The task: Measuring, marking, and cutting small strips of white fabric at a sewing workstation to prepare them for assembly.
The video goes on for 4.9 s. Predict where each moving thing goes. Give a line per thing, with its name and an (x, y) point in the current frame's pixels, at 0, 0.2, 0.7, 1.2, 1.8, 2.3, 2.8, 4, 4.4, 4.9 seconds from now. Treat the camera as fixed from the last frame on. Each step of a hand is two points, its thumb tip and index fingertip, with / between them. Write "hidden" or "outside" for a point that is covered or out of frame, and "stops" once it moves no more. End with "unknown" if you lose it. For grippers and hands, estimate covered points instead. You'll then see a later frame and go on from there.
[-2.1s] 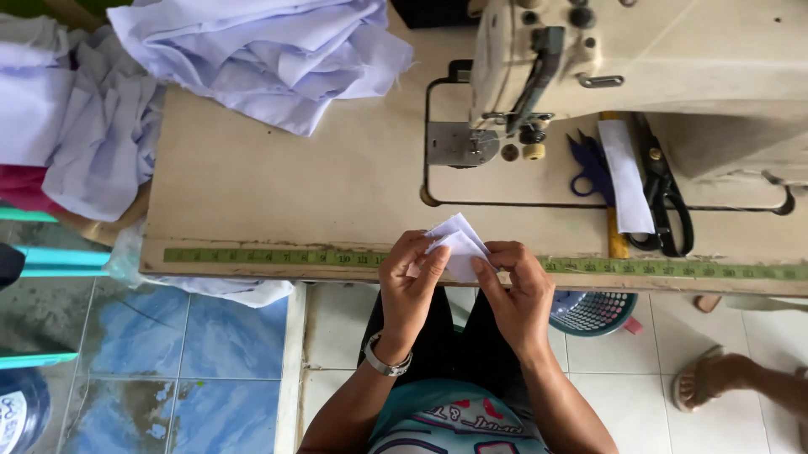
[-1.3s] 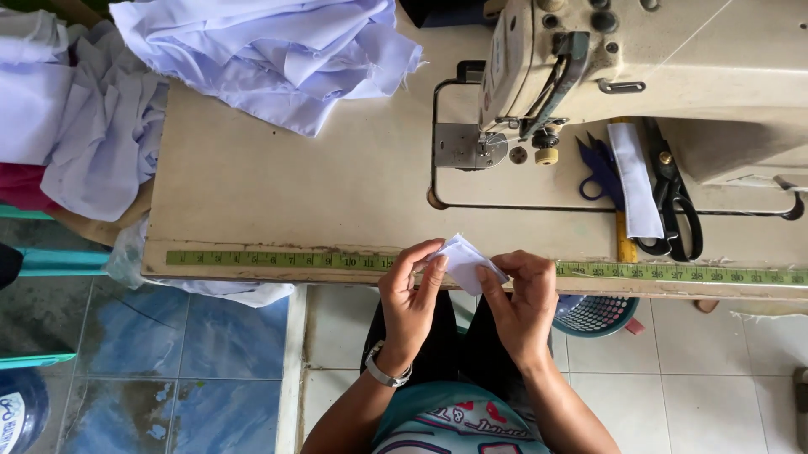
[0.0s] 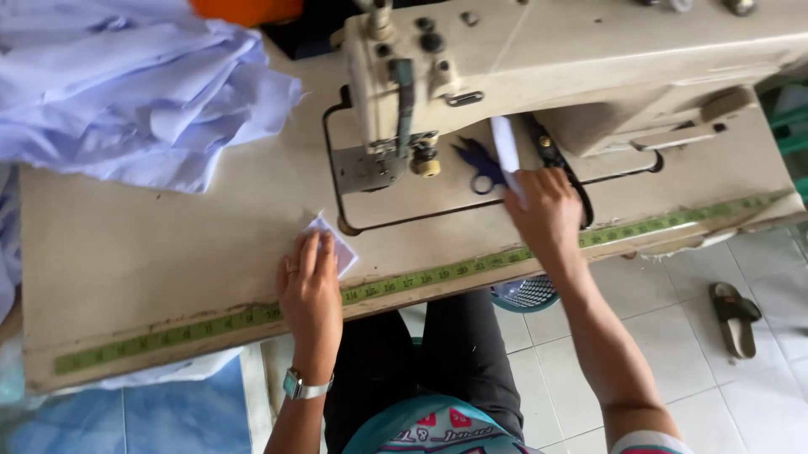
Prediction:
white fabric strip: (330, 246) (331, 245) (323, 239) (314, 251) (309, 246) stops
white fabric strip: (509, 158) (457, 166) (438, 175) stops
yellow ruler: (515, 183) (515, 183) (515, 158) (432, 301) (395, 303) stops
blue thread snips: (481, 165) (440, 170) (402, 183) stops
left hand: (333, 260)/(328, 238) (335, 257)/(331, 238) (332, 253)/(320, 232) (330, 259)/(312, 242) (321, 253)/(305, 232) stops
right hand: (508, 191)/(515, 179) (448, 201)/(464, 174) (523, 164)/(526, 133) (463, 345)/(452, 312) (417, 339)/(404, 298) stops

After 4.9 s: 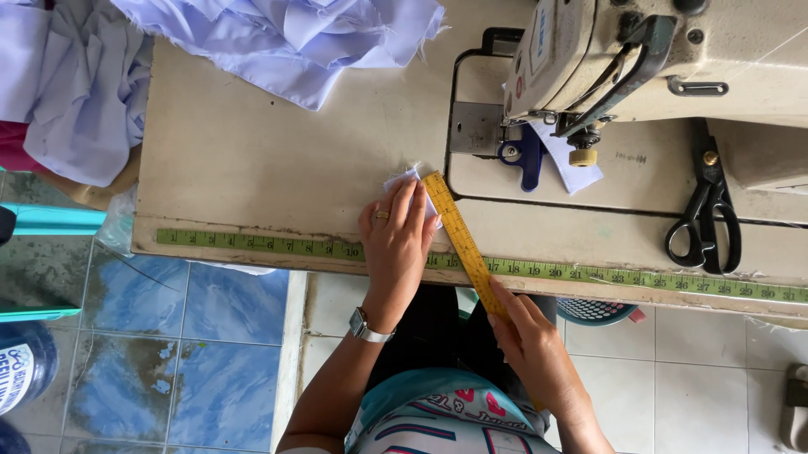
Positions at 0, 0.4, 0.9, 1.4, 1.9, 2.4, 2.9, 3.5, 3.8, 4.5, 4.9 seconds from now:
white fabric strip: (412, 197) (410, 196) (409, 196) (408, 196) (419, 195) (421, 192) (427, 190) (407, 191) (404, 191) (405, 189) (402, 185)
black pen: hidden hidden hidden hidden hidden hidden (707, 152) (707, 158) (720, 144) (457, 151) (446, 158)
black tailor's scissors: (708, 195) (708, 195) (708, 195) (708, 195) (708, 195) (708, 200) (686, 201) stops
left hand: (436, 212)/(422, 186) (435, 213)/(421, 186) (439, 213)/(421, 186) (440, 212)/(426, 187) (450, 217)/(437, 192) (452, 220)/(441, 192) (453, 216)/(443, 188) (439, 211)/(425, 187) stops
right hand: (496, 322)/(492, 279) (493, 322)/(490, 277) (492, 321)/(491, 277) (492, 321)/(490, 277) (671, 236)/(688, 206) (678, 184)/(691, 150) (713, 167)/(721, 147) (693, 166)/(699, 156) (730, 153)/(740, 147) (438, 154)/(443, 151) (432, 160)/(437, 154)

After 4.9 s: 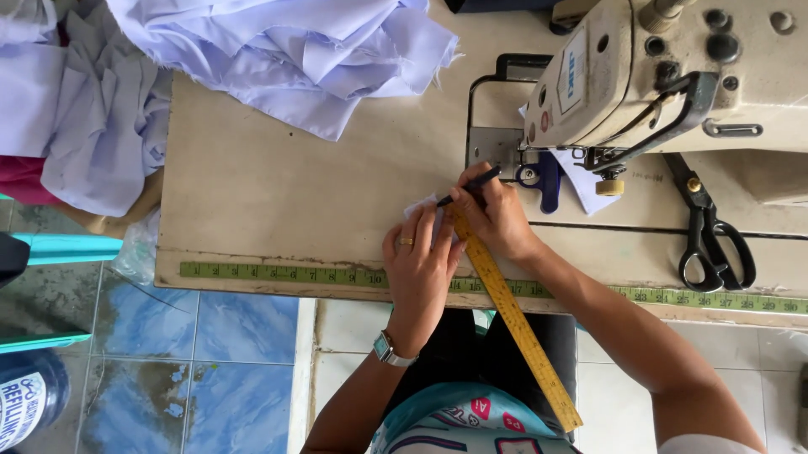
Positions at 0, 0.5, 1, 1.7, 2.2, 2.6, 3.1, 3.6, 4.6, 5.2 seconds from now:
white fabric strip: (425, 214) (430, 220) (453, 227) (487, 244) (464, 229) (455, 221) (452, 221) (454, 220) (548, 309) (456, 173)
white fabric strip: (585, 180) (585, 180) (585, 180) (585, 180) (585, 180) (585, 180) (585, 180) (585, 180) (585, 180) (609, 238)
yellow ruler: (514, 314) (514, 314) (670, 266) (659, 238) stops
black pen: (468, 187) (542, 282) (682, 313) (508, 240) (494, 259) (501, 243) (487, 232) (480, 239) (630, 318) (673, 292)
left hand: (463, 238)/(450, 215) (465, 244)/(453, 218) (432, 211)/(439, 201) (470, 250)/(463, 251) (442, 252)/(444, 257) (438, 247)/(440, 249) (438, 253)/(440, 257) (439, 255)/(439, 259) (523, 310)/(530, 306) (486, 256)/(497, 236)
right hand: (454, 190)/(459, 184) (532, 293)/(537, 285) (667, 315)/(671, 302) (499, 263)/(500, 236) (476, 248)/(484, 225) (472, 229)/(464, 236) (453, 230)/(468, 234) (447, 234)/(464, 239) (602, 304)/(604, 284) (640, 301)/(645, 308)

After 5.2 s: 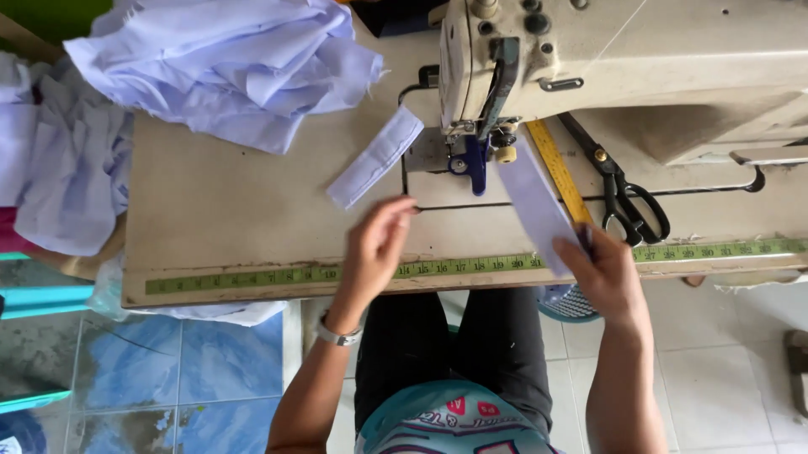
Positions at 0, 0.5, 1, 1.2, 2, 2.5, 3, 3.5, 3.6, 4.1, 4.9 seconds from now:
white fabric strip: (537, 208) (477, 280) (471, 281) (476, 263) (472, 285) (474, 286) (465, 276) (456, 268) (455, 265) (430, 242) (390, 237)
yellow ruler: (564, 189) (564, 189) (564, 189) (564, 189) (564, 189) (564, 189) (564, 189) (564, 189) (564, 189) (570, 203) (458, 293)
black pen: (586, 240) (527, 313) (520, 338) (524, 289) (518, 267) (518, 274) (512, 288) (484, 289) (499, 293) (580, 215) (492, 320)
left hand: (407, 220)/(415, 202) (473, 242)/(483, 221) (463, 247)/(477, 223) (466, 257)/(488, 237) (484, 298)/(490, 281) (484, 296)/(488, 288) (448, 255)/(453, 259) (452, 243)/(445, 245) (450, 248)/(446, 248) (439, 250)/(426, 226) (393, 238)/(375, 213)
right hand: (561, 253)/(566, 259) (514, 315)/(497, 297) (514, 339)/(485, 311) (489, 277)/(496, 270) (486, 275)/(497, 264) (486, 275)/(495, 269) (486, 290)/(492, 288) (460, 278)/(466, 296) (476, 284)/(474, 288) (569, 220)/(582, 215) (474, 322)/(466, 285)

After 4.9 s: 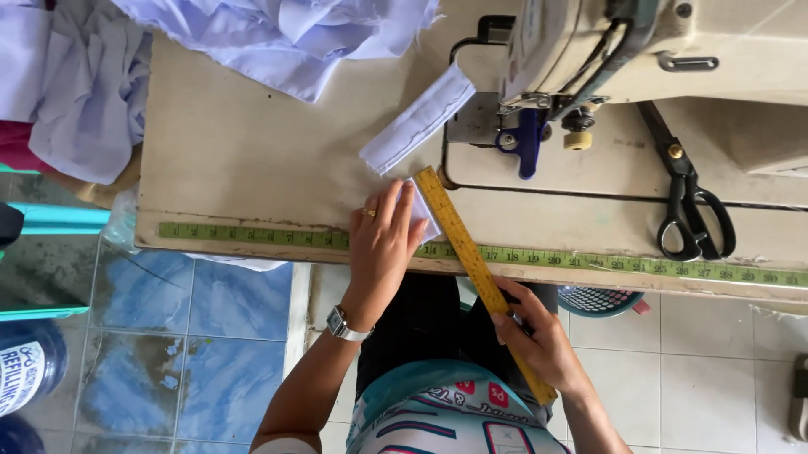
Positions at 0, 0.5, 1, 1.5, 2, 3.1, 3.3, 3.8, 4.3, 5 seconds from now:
white fabric strip: (419, 212) (418, 212) (417, 213) (418, 214) (413, 213) (416, 218) (417, 222) (421, 237) (442, 214) (420, 213)
yellow ruler: (486, 285) (481, 281) (479, 283) (478, 284) (478, 284) (483, 285) (512, 295) (611, 207) stops
black pen: (519, 319) (516, 317) (519, 317) (609, 308) (472, 199) (533, 317) (560, 369) (650, 249) (537, 252) (486, 234)
left hand: (424, 215)/(408, 186) (420, 212)/(410, 185) (420, 213)/(414, 183) (420, 219)/(413, 184) (423, 228)/(411, 187) (424, 232)/(412, 186) (426, 229)/(413, 195) (422, 226)/(417, 218) (441, 214)/(439, 217) (432, 230)/(428, 239)
right hand: (498, 319)/(495, 277) (494, 315)/(491, 275) (499, 314)/(492, 279) (610, 295)/(564, 284) (442, 206)/(446, 206) (502, 309)/(507, 307) (525, 339)/(538, 343) (645, 222)/(642, 227) (506, 234)/(510, 235) (451, 222)/(468, 232)

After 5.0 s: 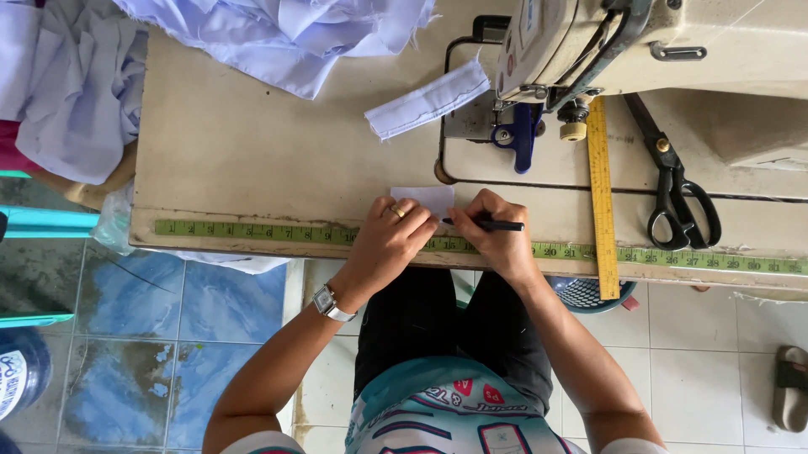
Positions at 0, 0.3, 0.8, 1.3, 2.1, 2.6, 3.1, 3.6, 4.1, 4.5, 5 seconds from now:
white fabric strip: (427, 101) (427, 101) (427, 101) (427, 101) (457, 87) (523, 228) (658, 160) (672, 134) hidden hidden hidden
white fabric strip: (423, 203) (423, 202) (433, 207) (494, 238) (660, 146) (615, 223) (692, 169) hidden hidden hidden hidden
black pen: (486, 224) (482, 224) (539, 245) (533, 249) (689, 166) (663, 199) (711, 117) hidden hidden hidden hidden
left hand: (434, 219)/(431, 228) (436, 221)/(431, 227) (422, 224)/(434, 220) (479, 245)/(497, 218) (417, 116)/(442, 73) (490, 259)/(496, 219) (572, 301)/(589, 254) (407, 249)/(413, 211) (126, 179)/(111, 148) (80, 159)/(72, 145) (68, 119)/(18, 102)
right hand: (451, 213)/(468, 223) (448, 214)/(465, 220) (526, 216)/(505, 250) (516, 253)/(516, 239) (666, 173)/(694, 153) (620, 201)/(612, 190) (676, 120)/(695, 109) (595, 227)/(595, 206) (480, 245)/(459, 214) (366, 223)/(354, 222) (370, 220)/(358, 218)

